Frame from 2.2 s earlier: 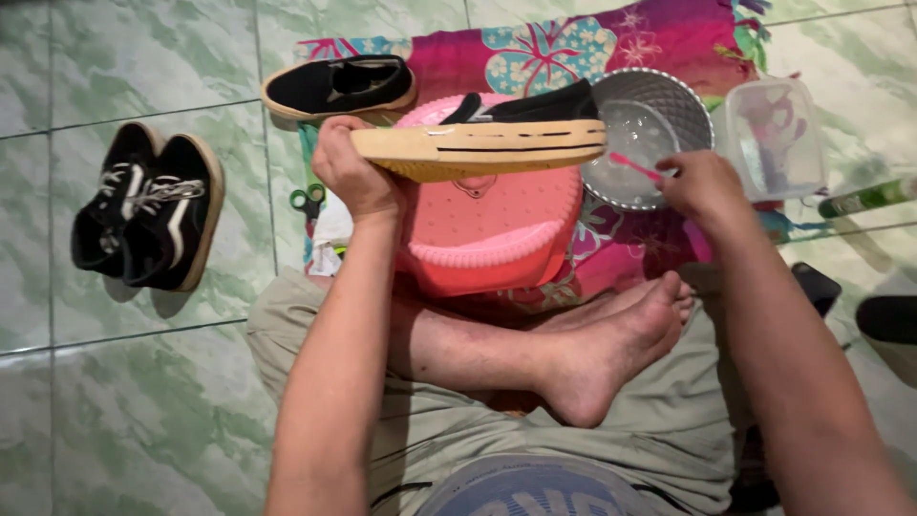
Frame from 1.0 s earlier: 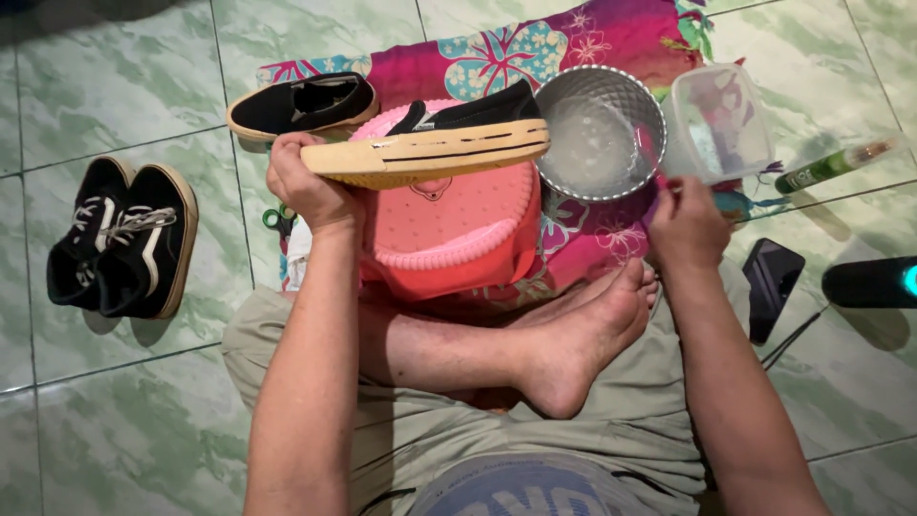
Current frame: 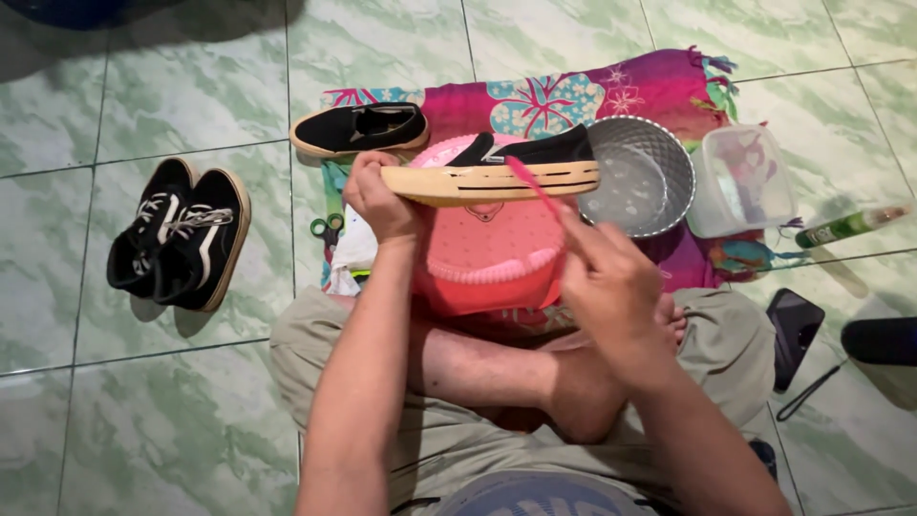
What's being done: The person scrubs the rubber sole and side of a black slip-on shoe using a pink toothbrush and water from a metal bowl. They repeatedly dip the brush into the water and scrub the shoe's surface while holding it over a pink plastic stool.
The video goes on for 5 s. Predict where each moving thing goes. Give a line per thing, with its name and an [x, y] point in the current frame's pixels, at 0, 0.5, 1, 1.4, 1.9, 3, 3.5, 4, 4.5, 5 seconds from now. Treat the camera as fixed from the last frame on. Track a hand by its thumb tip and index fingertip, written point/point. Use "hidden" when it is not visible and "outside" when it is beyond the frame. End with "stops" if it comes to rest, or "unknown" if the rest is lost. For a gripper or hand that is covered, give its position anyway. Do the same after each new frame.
pink toothbrush: [546, 199] [547, 203] [539, 203] [536, 196] [587, 210] [593, 204] [605, 210] [589, 207] [603, 212] [487, 208]
right hand: [579, 245]/[560, 215] [583, 250]/[557, 219] [576, 256]/[556, 220] [561, 252]/[540, 217] [601, 249]/[593, 226] [596, 238]/[600, 216] [604, 241]/[609, 218] [600, 240]/[601, 219] [606, 247]/[613, 224] [521, 255]/[503, 230]

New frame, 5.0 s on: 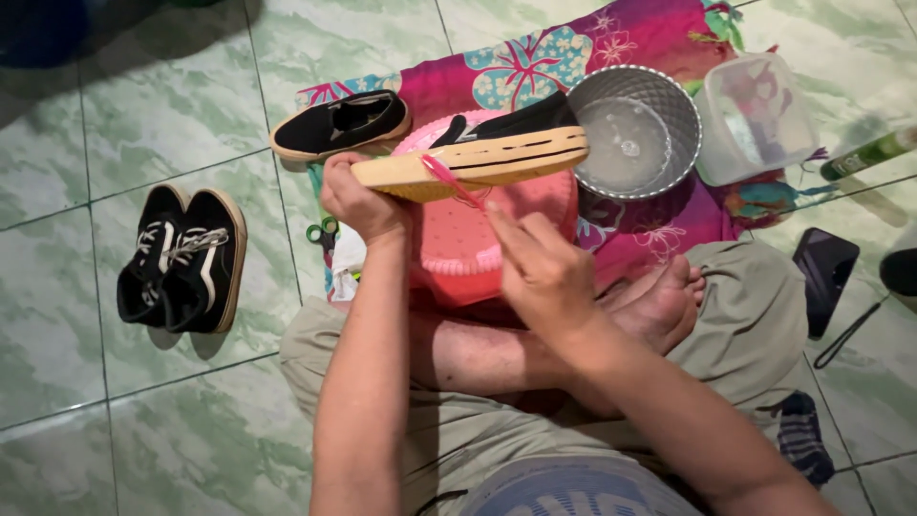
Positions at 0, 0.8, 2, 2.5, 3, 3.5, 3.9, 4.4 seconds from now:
pink toothbrush: [470, 196] [485, 203] [603, 167] [499, 166] [536, 170] [625, 164] [615, 156] [611, 163]
right hand: [513, 240]/[489, 218] [529, 245]/[497, 218] [621, 212]/[606, 181] [540, 213]/[508, 173] [573, 213]/[551, 184] [638, 190]/[634, 166] [627, 190]/[625, 166] [616, 203]/[617, 176]

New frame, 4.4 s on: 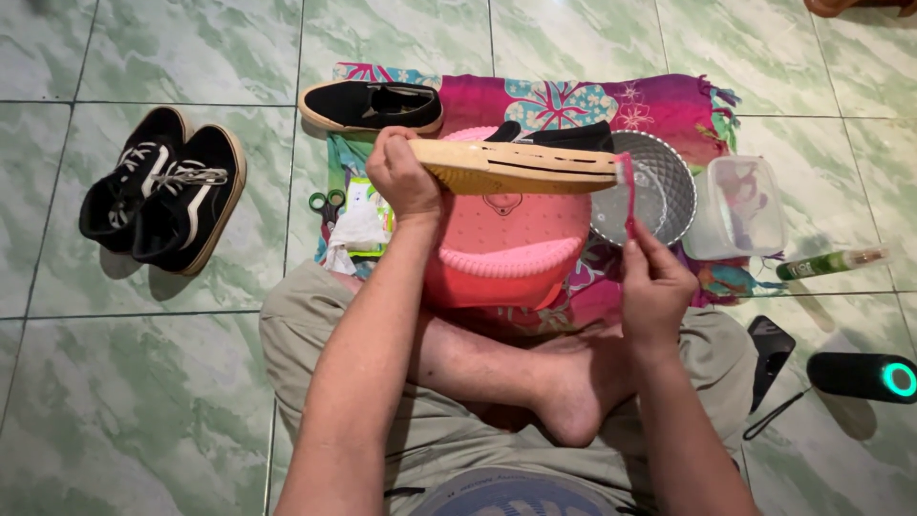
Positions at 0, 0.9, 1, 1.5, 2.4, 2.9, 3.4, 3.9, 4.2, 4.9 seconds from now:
pink toothbrush: [630, 209] [537, 191] [510, 172] [513, 164] [520, 183] [542, 205] [631, 220] [556, 199] [620, 206] [619, 202]
right hand: [626, 246]/[633, 222] [559, 240]/[546, 207] [538, 221]/[520, 188] [537, 213]/[521, 176] [541, 245]/[531, 205] [564, 252]/[555, 218] [633, 252]/[636, 229] [574, 245]/[572, 215] [622, 239]/[626, 215] [614, 238]/[622, 214]

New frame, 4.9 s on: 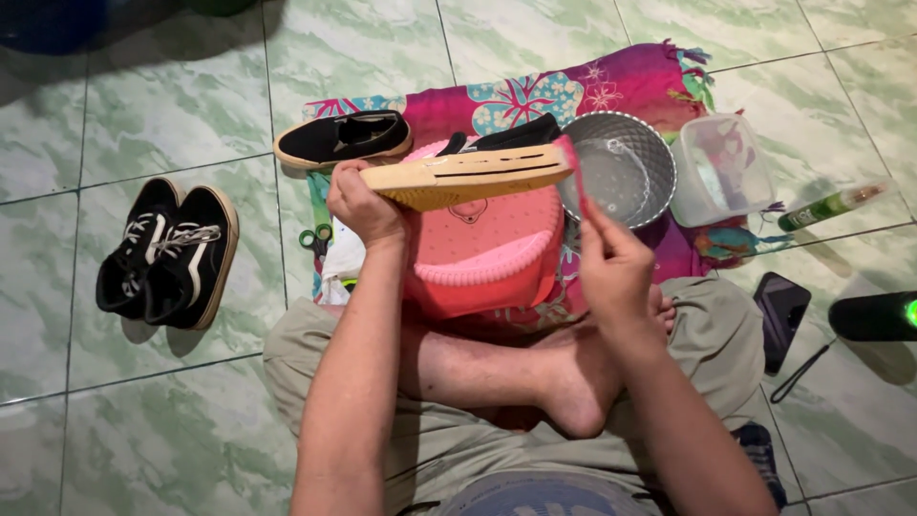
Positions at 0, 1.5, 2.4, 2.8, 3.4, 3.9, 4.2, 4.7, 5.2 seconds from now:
pink toothbrush: [580, 189] [487, 204] [459, 183] [513, 210] [499, 195] [487, 218] [447, 225] [521, 180] [534, 152]
right hand: [583, 226]/[585, 200] [518, 251]/[501, 222] [500, 217]/[474, 192] [560, 236]/[526, 223] [545, 225]/[512, 210] [520, 257]/[491, 230] [490, 261]/[460, 240] [570, 201]/[538, 180] [558, 125]/[546, 140]

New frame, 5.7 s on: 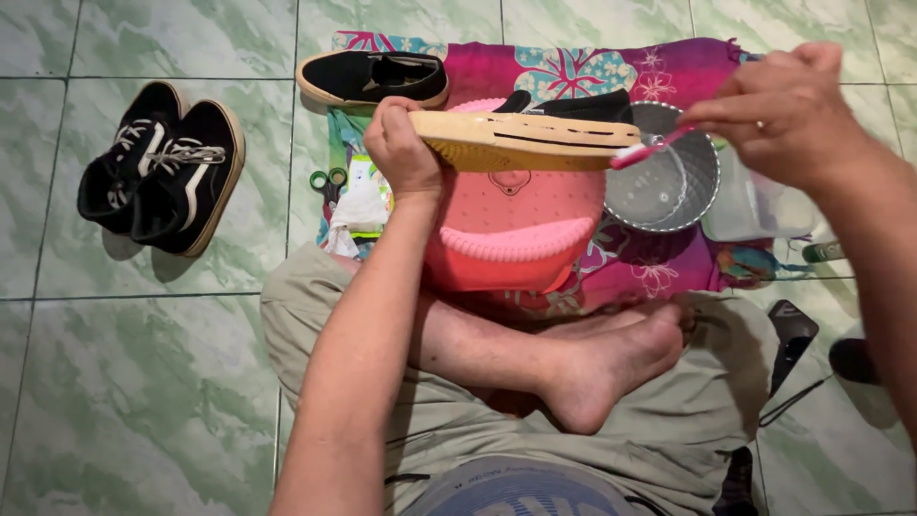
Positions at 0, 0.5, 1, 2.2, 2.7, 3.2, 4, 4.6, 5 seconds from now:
black slip-on shoe with tan sole: [521, 136] [517, 140] [521, 135] [516, 135] [519, 131] [515, 130] [502, 139] [471, 151] [472, 157]
pink toothbrush: [665, 140] [548, 126] [694, 124] [578, 141] [508, 152] [653, 182] [627, 186] [596, 190] [591, 197]
left hand: [396, 112]/[420, 120] [394, 114]/[416, 121] [394, 111]/[416, 119] [391, 114]/[411, 125] [393, 112]/[410, 125] [399, 110]/[416, 125] [391, 108]/[403, 129] [386, 120]/[399, 133] [384, 123]/[397, 135]
right hand: [692, 116]/[682, 118] [580, 91]/[565, 102] [709, 125]/[702, 120] [605, 175]/[590, 151] [536, 195]/[524, 154] [652, 211]/[656, 191] [627, 206]/[630, 187] [602, 205]/[597, 189] [599, 216]/[596, 199]

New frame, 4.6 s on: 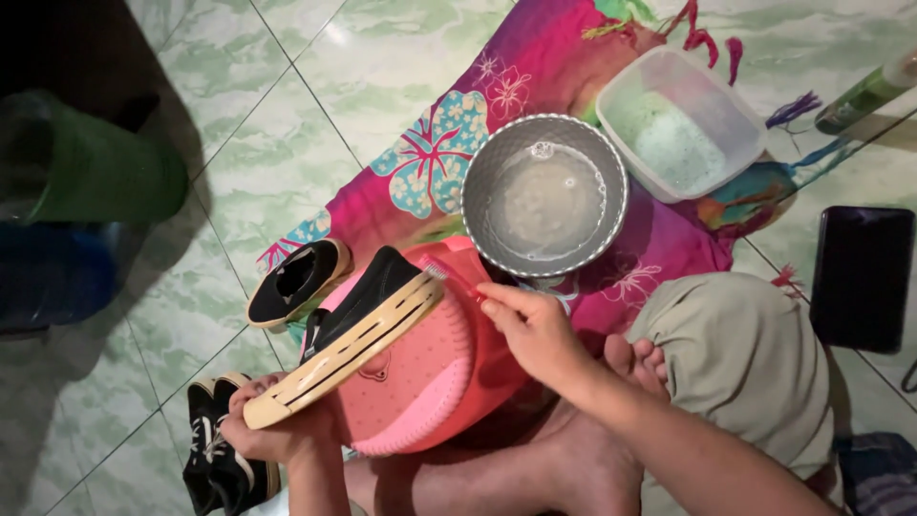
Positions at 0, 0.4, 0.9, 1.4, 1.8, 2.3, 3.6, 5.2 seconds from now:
black slip-on shoe with tan sole: [348, 341] [354, 343] [352, 343] [354, 342] [359, 335] [361, 340] [368, 337] hidden
pink toothbrush: [473, 292] [475, 299] [459, 313] [495, 267] [462, 281] [437, 302] [459, 255] hidden
right hand: [485, 306]/[477, 286] [492, 315]/[483, 294] [490, 314]/[472, 302] [500, 271]/[484, 266] [465, 265]/[473, 266] [444, 270]/[450, 271] [461, 243]/[463, 242] unknown

